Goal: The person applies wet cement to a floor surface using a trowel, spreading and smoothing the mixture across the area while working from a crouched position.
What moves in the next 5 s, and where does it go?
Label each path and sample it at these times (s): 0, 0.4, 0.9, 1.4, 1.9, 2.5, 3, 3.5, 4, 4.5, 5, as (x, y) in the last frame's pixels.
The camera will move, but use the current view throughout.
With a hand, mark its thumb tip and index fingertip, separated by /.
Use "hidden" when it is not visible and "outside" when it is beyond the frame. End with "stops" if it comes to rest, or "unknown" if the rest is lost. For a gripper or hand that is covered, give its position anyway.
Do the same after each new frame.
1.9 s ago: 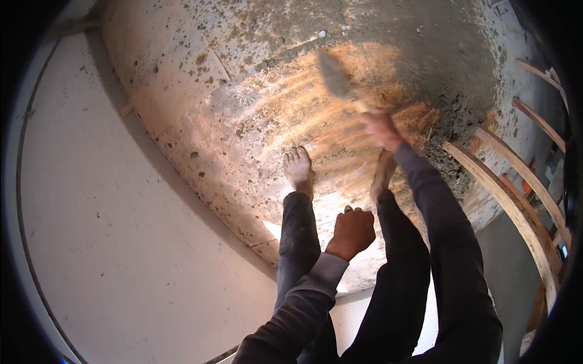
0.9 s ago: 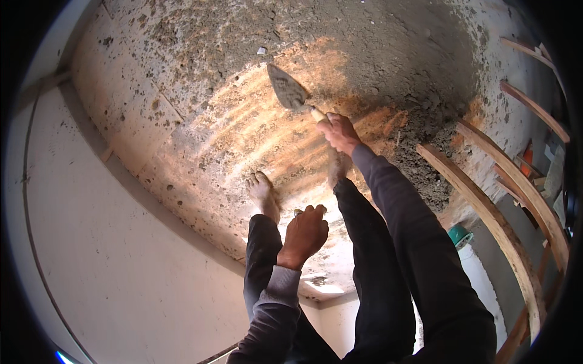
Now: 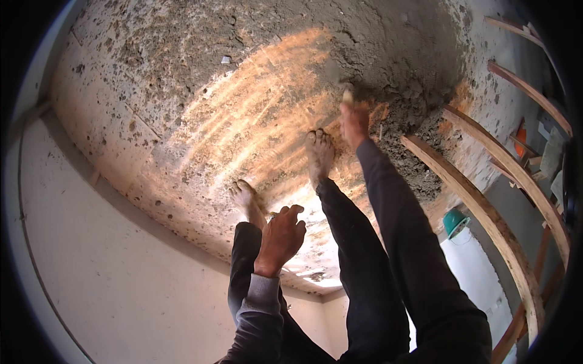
pointed trowel with wooden handle: (343, 84) (382, 63) (381, 65) (366, 22) (377, 63) (384, 94) (415, 99) (373, 86) (358, 109) (305, 80) (171, 115)
left hand: (300, 224)/(300, 211) (299, 215)/(298, 201) (301, 215)/(302, 202) (290, 213)/(291, 197) (314, 231)/(319, 203) (273, 187)/(274, 172) (279, 178)/(280, 163) (274, 177)/(275, 163) (280, 176)/(282, 160) (280, 158)/(279, 147) (223, 152)/(218, 136)
right hand: (341, 104)/(343, 110) (379, 76)/(377, 82) (385, 101)/(384, 104) (363, 36)/(362, 45) (382, 99)/(379, 103) (375, 121)/(375, 124) (408, 116)/(398, 122) (365, 109)/(368, 117) (370, 140)/(369, 148) (321, 126)/(322, 128) (193, 141)/(201, 140)

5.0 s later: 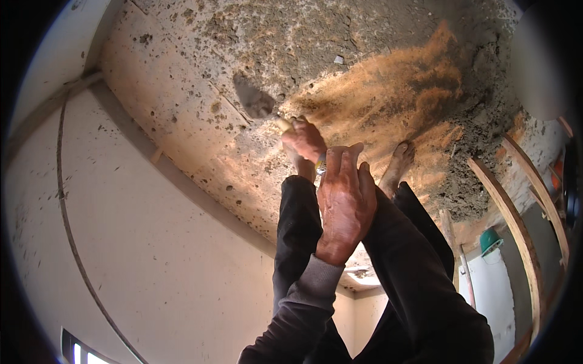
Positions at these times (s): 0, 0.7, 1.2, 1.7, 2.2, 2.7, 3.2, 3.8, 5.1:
pointed trowel with wooden handle: (261, 104) (425, 68) (252, 47) (383, 43) (208, 89) (330, 27) (220, 91) (332, 43) (452, 69)
left hand: (362, 165)/(360, 149) (366, 163)/(364, 148) (340, 153)/(337, 130) (346, 150)/(345, 131) (316, 151)/(310, 122) (311, 149)/(302, 118) (321, 151)/(317, 124) (337, 151)/(333, 129) (352, 138)/(353, 119)
right hand: (284, 135)/(290, 134) (411, 94)/(411, 99) (266, 86)/(271, 84) (377, 73)/(383, 77) (233, 117)/(240, 115) (318, 59)/(323, 61) (249, 116)/(251, 115) (341, 87)/(342, 87) (444, 93)/(441, 99)

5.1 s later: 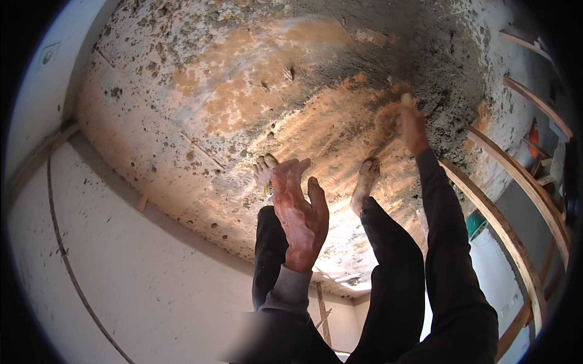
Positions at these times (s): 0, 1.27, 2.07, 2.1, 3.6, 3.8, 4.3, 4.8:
pointed trowel with wooden handle: (405, 82) (388, 137) (380, 130) (379, 127) (278, 40) (316, 37) (227, 48) (336, 17)
left hand: (311, 180)/(308, 163) (320, 183)/(314, 166) (283, 221)/(276, 206) (283, 224)/(277, 210) (265, 239)/(265, 233) (267, 242)/(264, 237) (271, 233)/(268, 226) (267, 228)/(265, 220)
right hand: (400, 107)/(398, 112) (395, 171)/(396, 174) (396, 175)/(397, 177) (395, 171)/(397, 173) (274, 63)/(276, 65) (315, 77)/(319, 77) (242, 82)/(245, 82) (344, 59)/(346, 64)

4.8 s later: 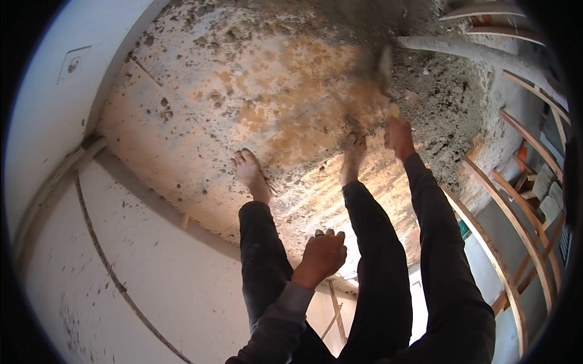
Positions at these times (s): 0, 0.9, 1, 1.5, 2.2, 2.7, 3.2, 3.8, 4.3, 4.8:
pointed trowel with wooden handle: (386, 80) (338, 51) (345, 60) (322, 75) (192, 76) (177, 47) (328, 10) (186, 31) outside outside
left hand: (342, 248)/(338, 243) (337, 237)/(336, 228) (335, 238)/(334, 227) (340, 236)/(338, 224) (334, 212)/(329, 200) (294, 170)/(285, 150) (310, 174)/(305, 155) (312, 170)/(303, 152) (313, 165)/(305, 147) (313, 159)/(306, 141)
right hand: (388, 118)/(388, 123) (335, 76)/(337, 79) (350, 84)/(348, 87) (341, 109)/(341, 113) (219, 102)/(229, 102) (195, 66)/(207, 67) (335, 31)/(337, 36) (211, 46)/(220, 49) outside (255, 2)/(263, 6)

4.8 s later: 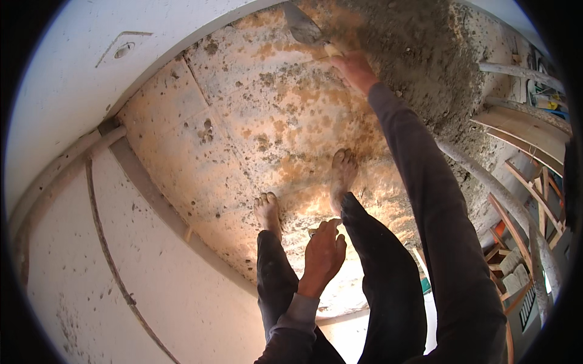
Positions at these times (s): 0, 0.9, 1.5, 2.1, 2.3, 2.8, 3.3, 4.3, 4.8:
pointed trowel with wooden handle: (312, 34) (320, 62) (277, 128) (280, 133) (294, 112) (384, 179) (380, 215) (383, 179) (384, 150)
left hand: (342, 237)/(340, 221) (338, 240)/(338, 226) (343, 247)/(343, 236) (339, 258)/(338, 251) (336, 258)/(336, 250) (308, 249)/(310, 236) (240, 267)/(240, 252) (264, 90)/(262, 74) (291, 52)/(292, 29)
right hand: (330, 60)/(333, 65) (342, 93)/(343, 98) (308, 157)/(309, 156) (311, 169)/(312, 168) (315, 147)/(318, 148) (387, 213)/(386, 215) (374, 251)/(375, 246) (389, 225)/(381, 212) (394, 195)/(385, 190)

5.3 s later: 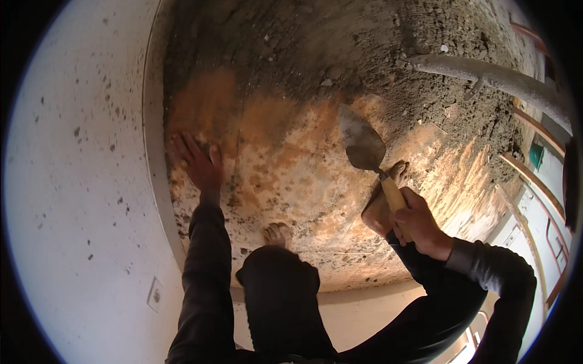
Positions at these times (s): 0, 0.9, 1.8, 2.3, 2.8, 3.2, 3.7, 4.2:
pointed trowel with wooden handle: (372, 159) (377, 138) (339, 89) (345, 92) (351, 101) (389, 155) (483, 145) (494, 137)
right hand: (396, 214)/(395, 207) (381, 187)/(382, 182) (348, 119)/(341, 108) (355, 127)/(346, 108) (375, 145)/(365, 132) (410, 202)/(399, 188) (476, 185)/(470, 171) (485, 170)/(479, 160)

